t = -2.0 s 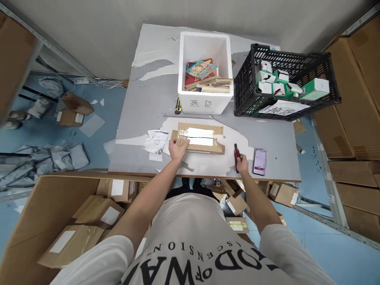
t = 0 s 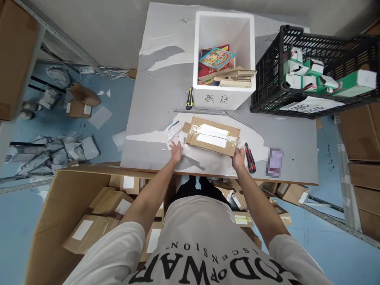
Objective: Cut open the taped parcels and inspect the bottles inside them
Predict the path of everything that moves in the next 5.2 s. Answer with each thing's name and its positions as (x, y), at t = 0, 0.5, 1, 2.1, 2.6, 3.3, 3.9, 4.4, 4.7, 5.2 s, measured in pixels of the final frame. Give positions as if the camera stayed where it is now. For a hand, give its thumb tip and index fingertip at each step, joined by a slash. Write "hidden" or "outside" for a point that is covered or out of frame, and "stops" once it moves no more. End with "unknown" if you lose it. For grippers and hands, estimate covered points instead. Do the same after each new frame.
slit cardboard parcel with white label: (213, 136) (211, 132) (209, 133) (211, 133) (249, 199) hidden hidden hidden hidden hidden
taped cardboard parcel with white labels: (130, 183) (130, 183) (130, 183) (130, 183) (130, 183) (130, 183) (130, 183) (130, 183) (130, 183) (153, 207)
white printed paper slips: (174, 131) (175, 131) (175, 131) hidden (228, 169) hidden hidden hidden hidden hidden
small translucent white wrapping scrap: (240, 142) (239, 139) (238, 141) (236, 146) (280, 223) hidden hidden hidden hidden hidden
right hand: (234, 147)/(233, 145) (235, 144)/(233, 143) (232, 146)/(230, 147) (233, 146)/(230, 146) (266, 221)/(264, 217) (282, 275)/(279, 266) (276, 172)/(279, 161) (195, 158)/(193, 140) (148, 194)/(146, 174) (143, 195)/(147, 188)

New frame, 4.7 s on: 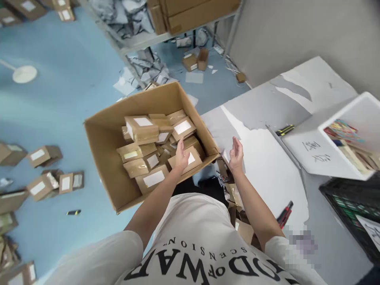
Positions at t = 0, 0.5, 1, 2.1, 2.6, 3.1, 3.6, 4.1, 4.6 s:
taped cardboard parcel with white labels: (188, 160) (180, 159) (182, 158) (279, 175) (286, 184) (273, 179) (289, 189) (283, 186) (276, 183)
right hand: (233, 150)/(235, 139) (190, 146)/(193, 145) (191, 156)/(193, 152) (299, 203)/(293, 187) (301, 210)/(295, 199) (278, 208)/(282, 202) (307, 211)/(292, 206) (299, 205)/(286, 206) (272, 209)/(277, 204)

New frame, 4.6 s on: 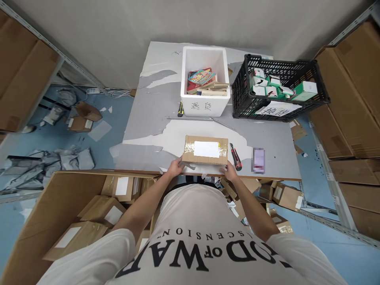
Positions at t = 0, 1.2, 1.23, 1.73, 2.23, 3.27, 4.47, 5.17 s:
right hand: (220, 167)/(221, 159) (219, 167)/(220, 158) (218, 167)/(219, 158) (226, 149)/(223, 151) (226, 149)/(222, 151) (230, 153)/(220, 153) (226, 160)/(222, 152) (218, 163)/(218, 158)

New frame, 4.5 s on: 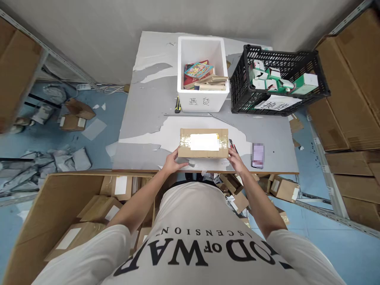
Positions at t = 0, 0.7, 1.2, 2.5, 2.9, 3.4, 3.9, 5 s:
taped cardboard parcel with white labels: (204, 143) (204, 145) (203, 145) (203, 146) (204, 146) (205, 145) (205, 146) (197, 138)
red and black utility knife: (234, 149) (234, 149) (233, 151) (188, 142) (232, 145) (241, 150) (233, 155) (227, 143)
left hand: (188, 164)/(183, 148) (187, 159)/(185, 150) (191, 162)/(179, 146) (194, 159)/(201, 154) (193, 159)/(201, 155) (187, 153)/(183, 143) (184, 151)/(183, 145) (199, 150)/(191, 134)
right hand: (226, 157)/(222, 149) (218, 160)/(218, 155) (234, 155)/(238, 148) (213, 147)/(201, 144) (249, 151)/(234, 146) (238, 156)/(238, 153) (228, 158)/(228, 156) (227, 152)/(228, 141)

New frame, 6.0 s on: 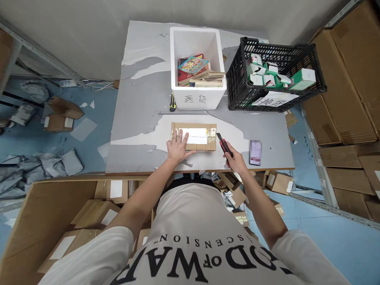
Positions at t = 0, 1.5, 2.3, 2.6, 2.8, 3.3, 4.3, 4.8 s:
red and black utility knife: (225, 147) hidden (227, 153) (220, 153) (221, 150) (223, 121) (218, 162) (229, 139)
left hand: (196, 150)/(188, 133) (197, 149)/(188, 133) (188, 144)/(181, 128) (173, 125)/(173, 119) (176, 127)/(177, 122) (183, 157)/(180, 153) (189, 118)/(193, 116) (177, 123)/(177, 120)

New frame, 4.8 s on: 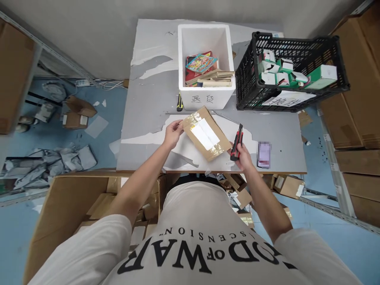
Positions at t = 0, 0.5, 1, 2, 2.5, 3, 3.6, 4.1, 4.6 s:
taped cardboard parcel with white labels: (206, 135) (202, 140) stops
red and black utility knife: (237, 142) (227, 128) (237, 152) (234, 155) (241, 165) (237, 152) (236, 166) stops
left hand: (184, 124)/(184, 121) (181, 149)/(181, 148) (204, 159)/(200, 134) (204, 156)/(199, 134) (205, 156)/(199, 133) (203, 159)/(202, 147) (203, 165)/(203, 150) stops
right hand: (238, 143)/(236, 141) (227, 125)/(227, 126) (236, 154)/(239, 144) (238, 162)/(236, 150) (244, 170)/(243, 159) (236, 161)/(239, 152) (209, 140)/(205, 128) (215, 137)/(211, 126) (213, 130)/(217, 129)

